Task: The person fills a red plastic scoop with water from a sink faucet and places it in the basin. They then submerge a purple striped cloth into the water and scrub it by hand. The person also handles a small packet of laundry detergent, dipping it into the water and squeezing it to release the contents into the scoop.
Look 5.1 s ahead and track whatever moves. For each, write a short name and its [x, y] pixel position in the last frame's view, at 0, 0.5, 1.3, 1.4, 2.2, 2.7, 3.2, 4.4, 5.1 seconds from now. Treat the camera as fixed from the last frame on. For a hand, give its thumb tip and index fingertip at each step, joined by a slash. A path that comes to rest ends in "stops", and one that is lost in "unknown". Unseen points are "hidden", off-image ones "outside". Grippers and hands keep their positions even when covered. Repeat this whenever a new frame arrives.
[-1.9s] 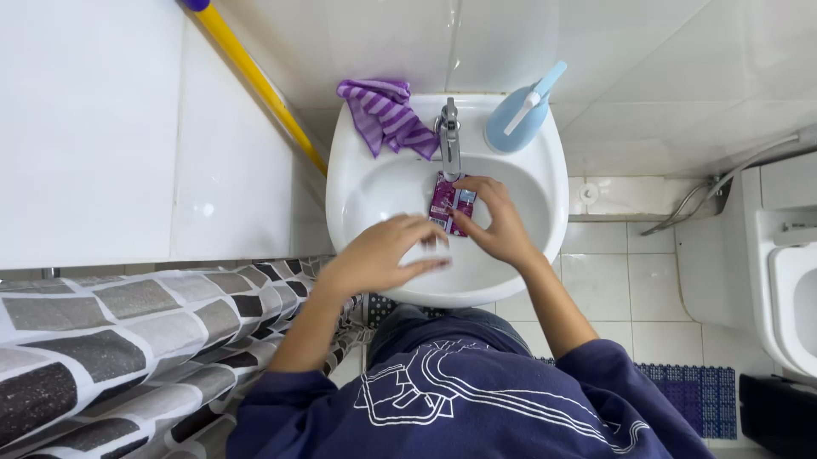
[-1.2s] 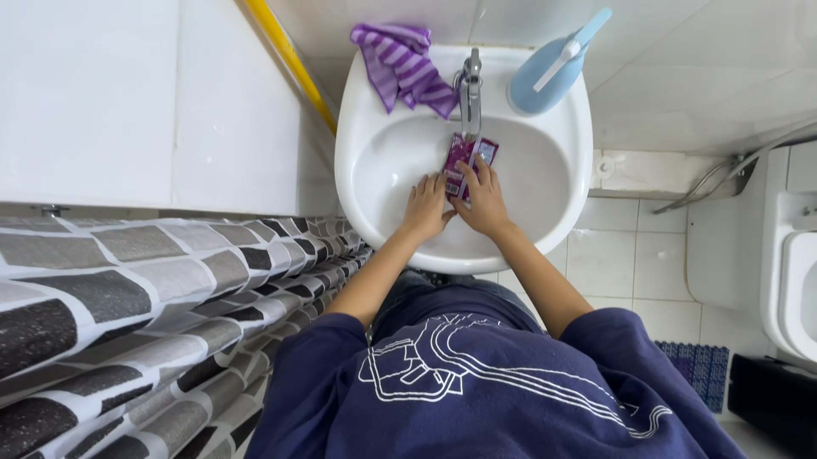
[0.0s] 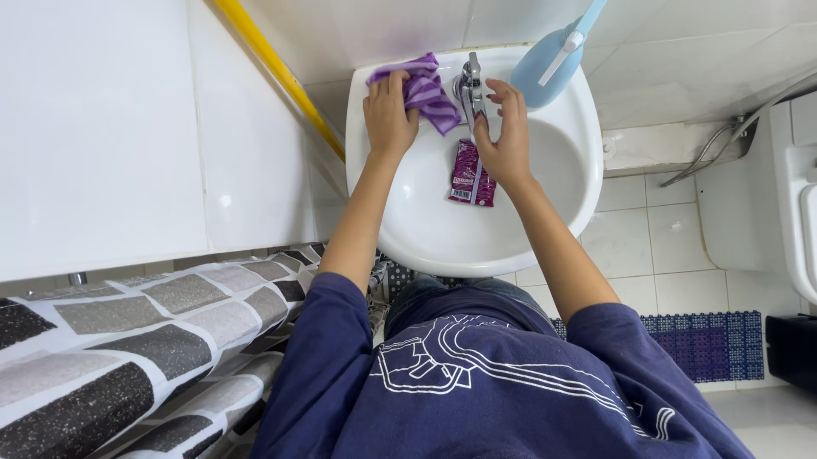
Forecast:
purple striped cloth: [423, 92] [437, 176] [438, 171] [443, 171] [470, 209] [470, 209] [470, 209] hidden hidden
left hand: [412, 108]/[406, 76] [432, 172]/[423, 164] [450, 206]/[426, 170] [459, 214]/[435, 176] [529, 339]/[523, 312] [504, 355]/[503, 325] [595, 401]/[621, 379] outside outside
right hand: [485, 120]/[490, 83] [467, 89]/[466, 71] [527, 225]/[535, 204] [528, 244]/[533, 225] [584, 390]/[593, 372] [544, 363]/[558, 345] [641, 419]/[664, 410] outside outside

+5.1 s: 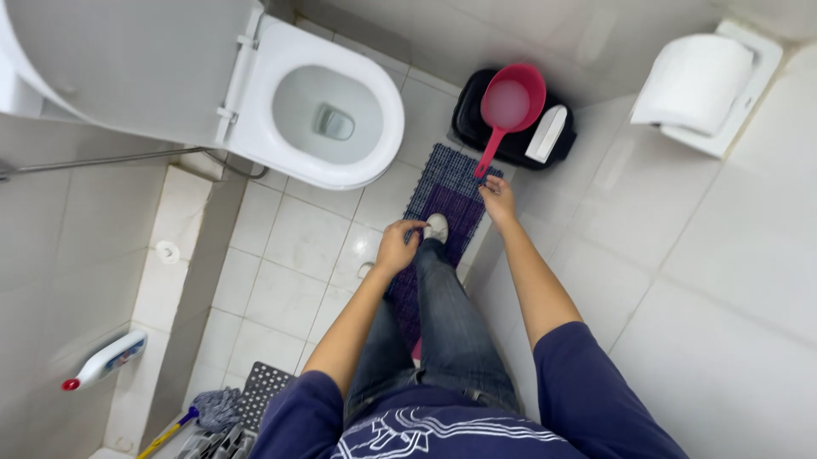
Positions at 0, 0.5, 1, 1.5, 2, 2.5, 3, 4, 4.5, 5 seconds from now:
red plastic scoop: [513, 99] [514, 103] [483, 127] [344, 255] [278, 358] [260, 347] [261, 259] [146, 320] outside outside
left hand: [417, 233]/[425, 225] [428, 217]/[435, 207] [427, 221]/[430, 211] [350, 283]/[340, 272] [291, 371]/[271, 377] [284, 385]/[270, 389] [282, 368]/[276, 363] outside outside outside
right hand: [481, 186]/[485, 177] [496, 136]/[491, 139] [484, 157]/[490, 172] [372, 244]/[386, 254] [295, 335]/[312, 346] [285, 325]/[289, 347] [273, 269]/[286, 270] [172, 349]/[171, 343] outside outside

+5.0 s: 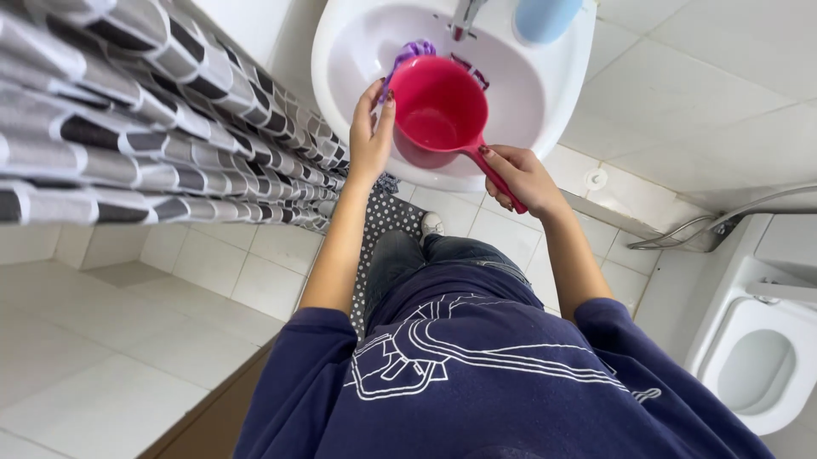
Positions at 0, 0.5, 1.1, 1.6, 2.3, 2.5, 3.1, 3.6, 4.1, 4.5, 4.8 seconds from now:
purple detergent packet: [468, 71] [468, 71] [468, 71] [468, 71] [468, 71] [468, 71] [468, 71] [469, 92] [471, 100] [500, 84] [498, 64]
purple striped cloth: [412, 54] [412, 54] [412, 54] [412, 54] [418, 70] [408, 73] outside stops
red plastic scoop: [437, 108] [398, 26] outside outside outside outside outside outside [403, 1] [414, 2] outside
left hand: [391, 102]/[381, 81] [388, 75]/[388, 58] [398, 60]/[401, 56] [413, 47]/[415, 39] [419, 86]/[425, 54] [402, 55]/[409, 25] outside [391, 54]/[388, 27] [390, 58]/[391, 43] [401, 63]/[403, 41] [406, 55]/[403, 18]
right hand: [488, 150]/[471, 158] [453, 128]/[448, 140] outside outside [471, 79]/[494, 63] [474, 83]/[496, 69] [456, 81]/[454, 84] [471, 95]/[465, 107] [461, 94]/[474, 99] [500, 86]/[511, 87] [515, 62]/[518, 60]

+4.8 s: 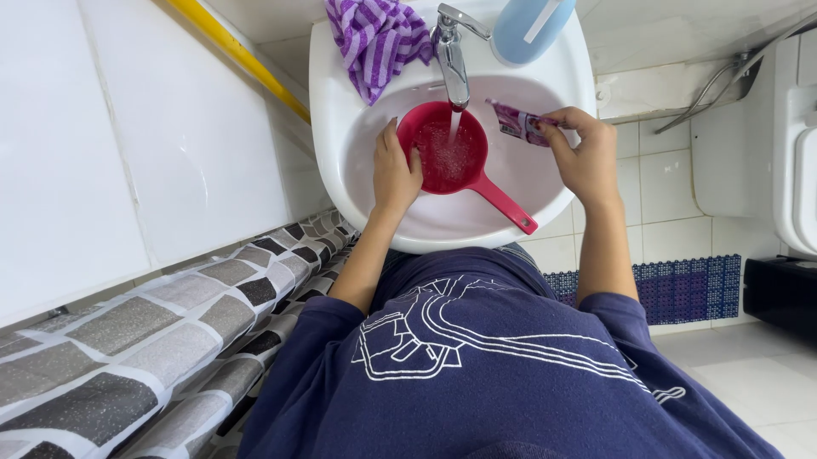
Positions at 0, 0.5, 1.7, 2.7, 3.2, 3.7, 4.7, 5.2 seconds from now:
purple detergent packet: [522, 124] [429, 152] [393, 143] [390, 151] [413, 150] [447, 149] [447, 136] [416, 155]
red plastic scoop: [442, 148] [472, 129] stops
left hand: [414, 149]/[393, 119] [420, 151]/[427, 146] [400, 145]/[416, 139] [386, 147]/[394, 134] [373, 118]/[438, 122] [445, 131]/[453, 128] [432, 121]/[431, 134] [406, 146]/[414, 148]
right hand: [547, 123]/[548, 118] [465, 125]/[453, 124] [455, 114]/[439, 114] [411, 172]/[399, 163] [464, 118]/[448, 118] [457, 150]/[455, 131] [456, 51]/[471, 3] [450, 124]/[446, 110]

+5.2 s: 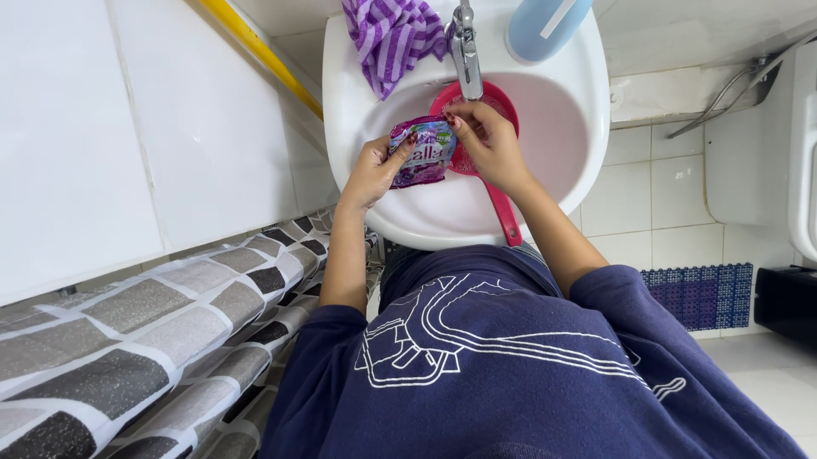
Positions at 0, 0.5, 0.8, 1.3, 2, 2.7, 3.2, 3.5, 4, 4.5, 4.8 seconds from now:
purple detergent packet: [421, 152] [451, 169] [455, 178] [480, 168] [527, 159] [503, 169] [494, 185] [492, 180] [489, 166] [459, 180] [458, 177]
left hand: [411, 143]/[419, 145] [447, 168]/[448, 152] [454, 179]/[451, 172] [478, 178]/[479, 174] [512, 169]/[523, 158] [499, 181]/[498, 173] [490, 196]/[496, 179] [480, 194]/[489, 170] [477, 185]/[481, 168] [457, 157]/[447, 171] [460, 153]/[449, 165]
right hand: [455, 121]/[452, 108] [461, 159]/[456, 150] [470, 173]/[472, 166] [489, 170]/[493, 171] [540, 134]/[546, 143] [505, 159]/[522, 169] [506, 161]/[513, 167] [511, 143]/[512, 152] [519, 113]/[519, 131] [479, 195]/[475, 168] [474, 188]/[471, 173]

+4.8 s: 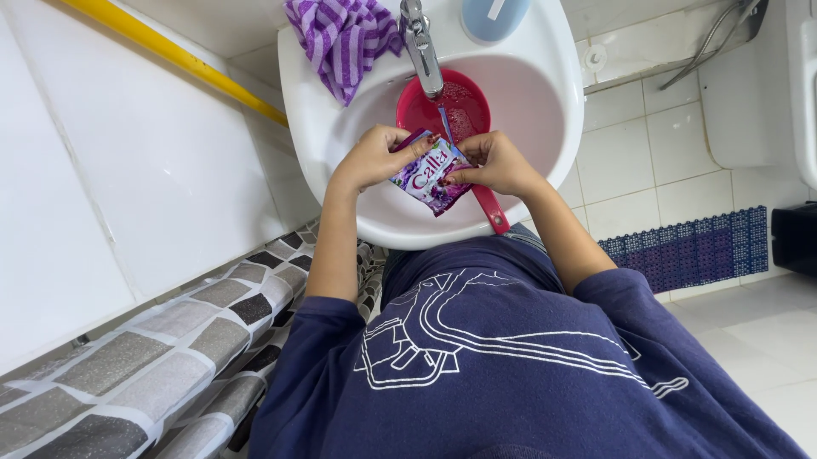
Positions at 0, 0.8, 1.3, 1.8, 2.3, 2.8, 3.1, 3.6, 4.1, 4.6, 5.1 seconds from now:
purple detergent packet: [433, 172] [427, 149] [425, 162] [431, 164] [439, 160] [440, 166] [444, 165] [449, 168] [451, 202] [456, 247] [456, 275]
left hand: [430, 148]/[422, 161] [430, 157]/[426, 152] [431, 161]/[426, 147] [432, 166]/[419, 158] [434, 148]/[428, 152] [429, 143]/[427, 149] [425, 146]/[421, 145] [424, 156]/[424, 151] [425, 195]/[432, 196] [431, 244]/[436, 238] [432, 274]/[438, 267]
right hand: [450, 180]/[446, 165] [451, 160]/[450, 155] [450, 161]/[447, 164] [445, 177]/[440, 150] [452, 155]/[452, 159] [445, 149]/[438, 155] [442, 143]/[437, 148] [439, 149]/[435, 149] [432, 148]/[450, 136] [448, 123]/[441, 119] [438, 109]/[430, 90]

